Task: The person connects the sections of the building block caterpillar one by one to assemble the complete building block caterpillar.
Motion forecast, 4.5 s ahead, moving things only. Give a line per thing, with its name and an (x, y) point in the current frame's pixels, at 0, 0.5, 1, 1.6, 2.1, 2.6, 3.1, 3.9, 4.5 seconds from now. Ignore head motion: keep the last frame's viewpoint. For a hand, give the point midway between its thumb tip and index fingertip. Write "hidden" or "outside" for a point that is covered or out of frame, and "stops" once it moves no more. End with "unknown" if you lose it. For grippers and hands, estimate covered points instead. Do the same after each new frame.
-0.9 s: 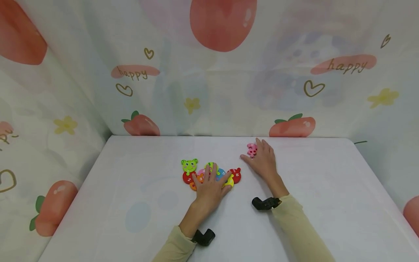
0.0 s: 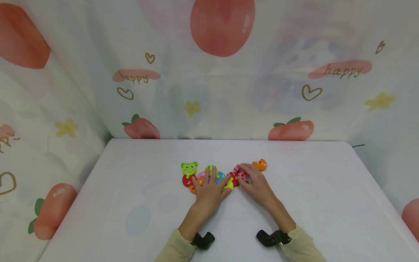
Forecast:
orange caterpillar tail block: (260, 165) (260, 165) (260, 165) (260, 165) (258, 165) (258, 170) (258, 171) (250, 173) (248, 180)
right hand: (245, 172) (243, 171) (243, 173) (261, 163) (260, 168) (261, 170) (261, 171) (253, 170) (252, 178)

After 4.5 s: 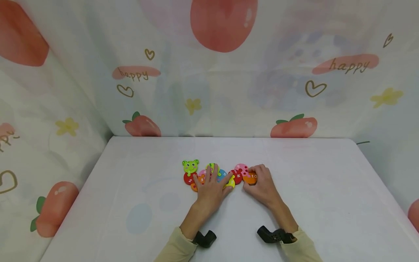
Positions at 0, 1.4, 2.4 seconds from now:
pink spotted caterpillar block: (242, 170) (249, 166) (249, 164)
orange caterpillar tail block: (250, 178) (256, 174) (256, 172)
multicolored block caterpillar with green head: (213, 175) (220, 170) (221, 168)
left hand: (239, 180) (210, 172) unknown
right hand: (254, 176) (259, 170) (260, 169)

